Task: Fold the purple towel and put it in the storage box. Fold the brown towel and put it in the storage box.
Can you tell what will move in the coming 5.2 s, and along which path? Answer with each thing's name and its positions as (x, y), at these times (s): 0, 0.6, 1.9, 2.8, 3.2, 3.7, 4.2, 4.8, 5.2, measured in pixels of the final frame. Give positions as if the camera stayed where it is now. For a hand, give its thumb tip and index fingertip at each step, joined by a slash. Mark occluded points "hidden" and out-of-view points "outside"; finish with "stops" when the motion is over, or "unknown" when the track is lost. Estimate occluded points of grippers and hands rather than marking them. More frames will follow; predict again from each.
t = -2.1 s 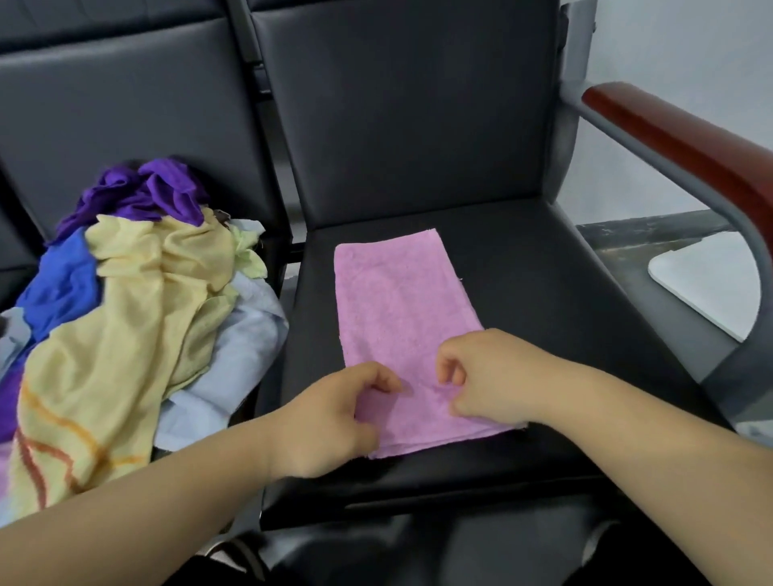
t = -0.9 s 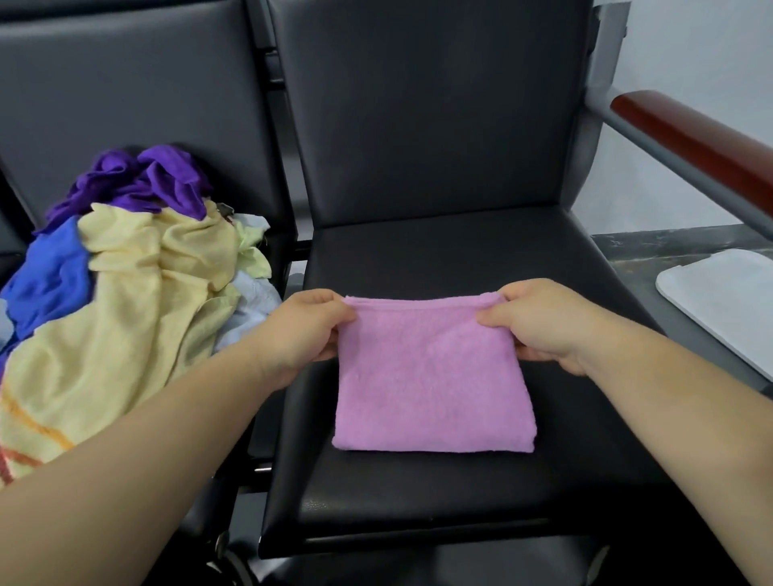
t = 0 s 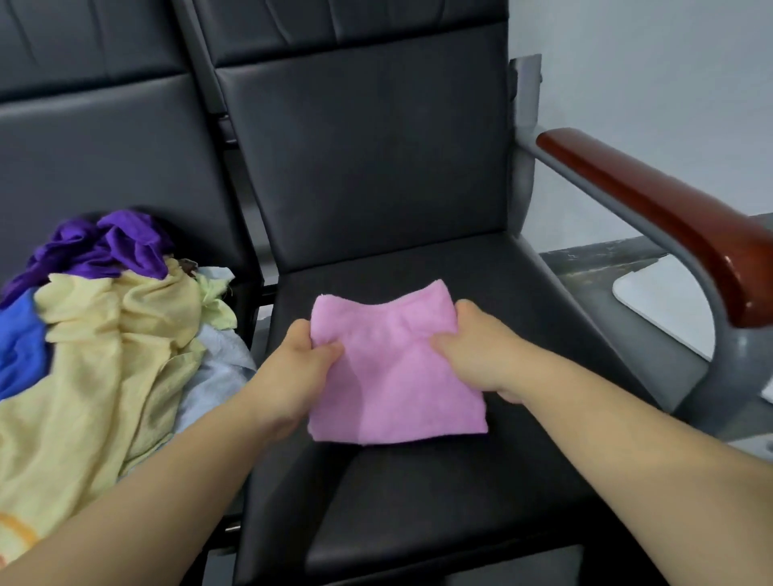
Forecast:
light purple (pink) towel: (393, 369) outside hidden hidden hidden hidden hidden hidden hidden
brown towel: hidden outside hidden outside outside (240, 380) (380, 386) (361, 399) (363, 380)
left hand: (342, 339)/(336, 342) outside (375, 338)/(382, 298) outside outside (151, 372)/(139, 321) (358, 342)/(365, 325) (273, 376)/(283, 369) (242, 343)/(240, 346)
right hand: (439, 334)/(440, 331) outside (453, 317)/(445, 304) outside outside (204, 310)/(209, 321) (397, 284)/(395, 260) (419, 313)/(431, 318) (439, 309)/(439, 303)

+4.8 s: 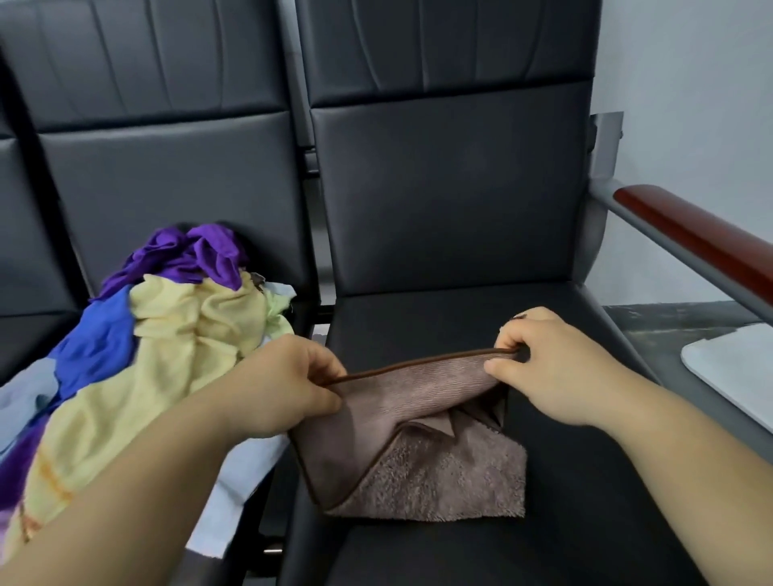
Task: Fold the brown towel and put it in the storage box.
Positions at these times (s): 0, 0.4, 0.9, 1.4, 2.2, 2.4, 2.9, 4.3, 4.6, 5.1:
brown towel: (417, 441) (415, 421) (409, 345) (422, 353) (433, 429) (431, 428) (441, 429) (436, 434) (417, 432) (422, 419)
left hand: (333, 403)/(345, 399) (303, 366)/(303, 369) (302, 310)/(308, 310) (299, 346)/(301, 363) (322, 377)/(313, 398) (326, 373)/(313, 396) (392, 427)/(382, 412) (388, 420)/(386, 436) (361, 407)/(369, 424) (374, 421)/(362, 401)
right hand: (483, 360)/(496, 367) (500, 358)/(501, 351) (501, 310)/(498, 296) (522, 356)/(516, 360) (517, 389)/(522, 394) (514, 387)/(521, 397) (499, 420)/(498, 409) (468, 422)/(470, 427) (449, 437)/(463, 443) (456, 396)/(466, 399)

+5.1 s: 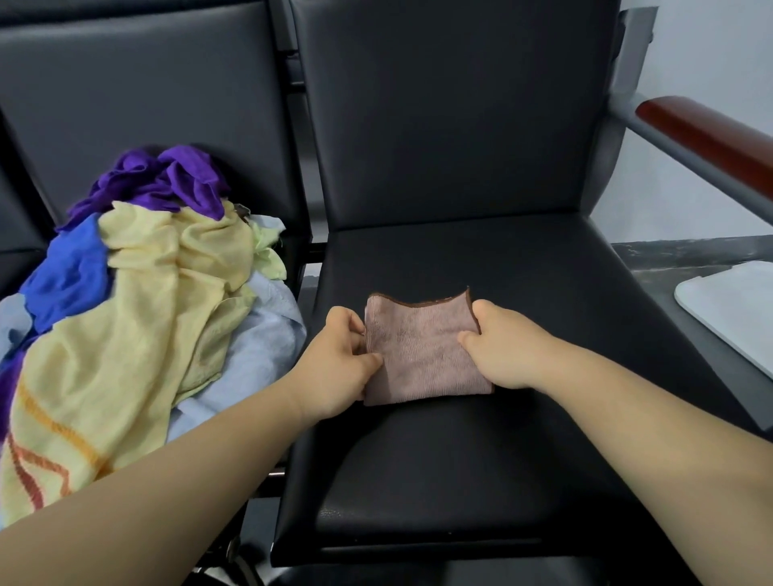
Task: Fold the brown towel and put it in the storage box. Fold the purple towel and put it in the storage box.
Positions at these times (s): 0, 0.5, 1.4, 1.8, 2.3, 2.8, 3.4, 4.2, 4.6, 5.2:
brown towel: (423, 349) (421, 344) outside outside hidden hidden hidden hidden hidden hidden
dark purple towel: (179, 179) (179, 179) (179, 179) (179, 179) (179, 179) (179, 179) (147, 175) (161, 217) (325, 283) (441, 347)
left hand: (374, 352)/(361, 332) (369, 345)/(363, 334) outside outside outside (238, 273)/(230, 235) (78, 269)/(67, 239) (159, 258)/(98, 185) (279, 262)/(288, 257) (417, 306)/(407, 317)
right hand: (459, 326)/(469, 329) (461, 327)/(481, 327) outside outside outside (338, 258)/(320, 260) (181, 201)/(196, 203) (181, 148)/(144, 169) (365, 249)/(352, 231) (461, 312)/(467, 295)

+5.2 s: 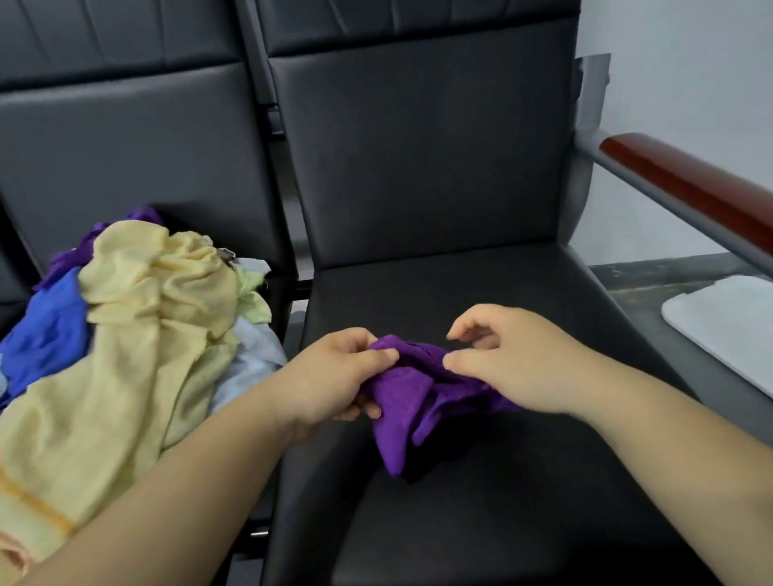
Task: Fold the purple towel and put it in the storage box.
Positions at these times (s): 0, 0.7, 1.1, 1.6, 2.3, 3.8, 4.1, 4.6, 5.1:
dark purple towel: (423, 393) (392, 391) (451, 407) (423, 395) (416, 361) (422, 407) (414, 411) (417, 399) (435, 419)
left hand: (397, 351)/(387, 363) (355, 343)/(359, 335) (416, 389)/(405, 384) (360, 325)/(338, 341) (296, 327)/(295, 328) (368, 389)/(346, 391) (362, 378)/(364, 374) (338, 356)/(334, 329) (392, 410)/(395, 414)
right hand: (440, 356)/(446, 338) (407, 377)/(413, 389) (419, 341)/(431, 370) (451, 342)/(455, 346) (476, 290)/(474, 287) (462, 364)/(466, 354) (457, 370)/(445, 371) (458, 373)/(437, 370) (417, 384)/(431, 372)

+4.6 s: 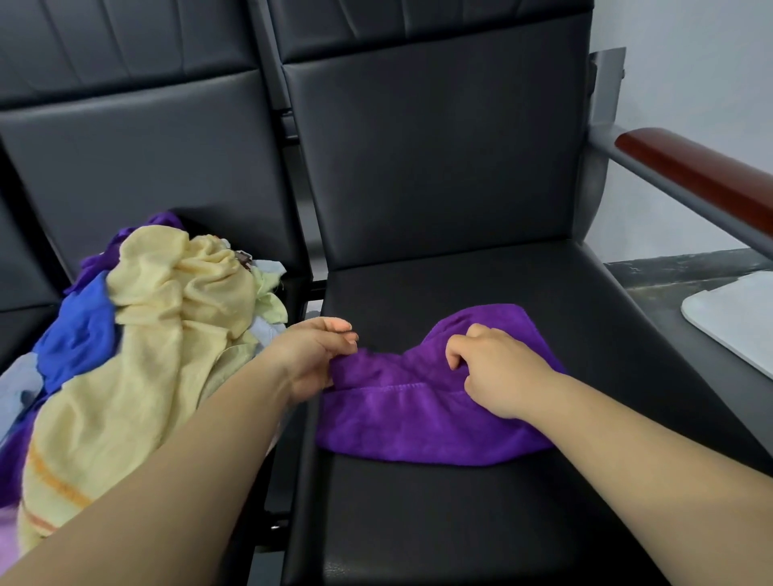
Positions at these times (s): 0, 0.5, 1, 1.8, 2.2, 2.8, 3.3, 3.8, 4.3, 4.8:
dark purple towel: (432, 396) (450, 416) (439, 411) (441, 405) (442, 404) (445, 443) (439, 411) (440, 411) (451, 410) (450, 412)
left hand: (353, 355)/(349, 328) (407, 407)/(410, 412) (370, 365)/(362, 353) (381, 455)/(362, 436) (341, 424)/(326, 400) (326, 407)/(318, 405) (322, 353)/(323, 356) (345, 368)/(329, 353) (419, 410)/(394, 358) (422, 414)/(397, 359)
right hand: (472, 371)/(451, 368) (432, 382)/(445, 370) (429, 393)/(438, 360) (531, 401)/(528, 381) (546, 429)/(555, 416) (527, 402)/(530, 406) (500, 352)/(506, 356) (493, 353)/(497, 341) (500, 351)/(511, 349) (515, 353)/(529, 343)

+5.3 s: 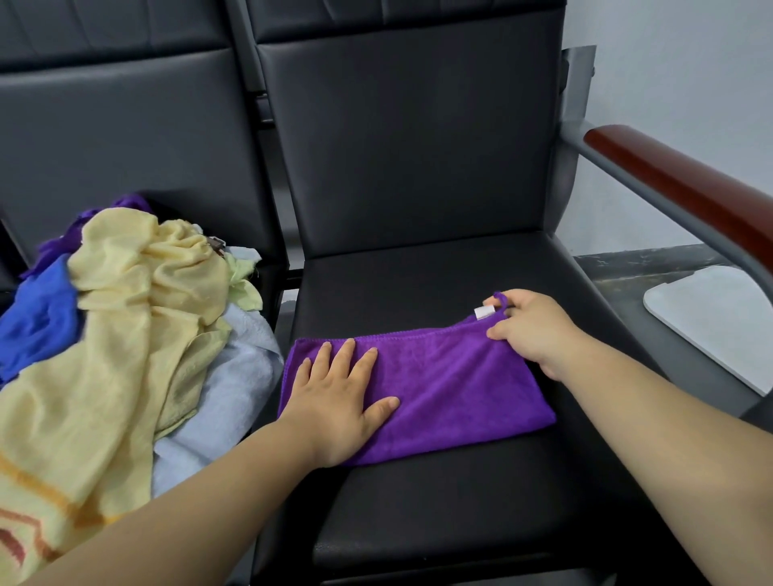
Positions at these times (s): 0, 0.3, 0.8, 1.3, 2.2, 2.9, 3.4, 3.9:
dark purple towel: (420, 391) (421, 391) (423, 395) (416, 396) (411, 393) (410, 375) (413, 343) (419, 345)
left hand: (396, 397)/(373, 345) (399, 395)/(372, 343) (398, 376)/(386, 328) (403, 339)/(403, 338) (394, 331)/(387, 334) (425, 377)/(407, 372) (405, 364)/(391, 339) (437, 453)/(427, 412)
right hand: (492, 337)/(481, 312) (496, 329)/(498, 331) (500, 328)/(497, 329) (476, 321)/(478, 320) (479, 309)/(479, 307) (470, 328)/(464, 336) (493, 350)/(511, 332) (503, 397)/(494, 390)

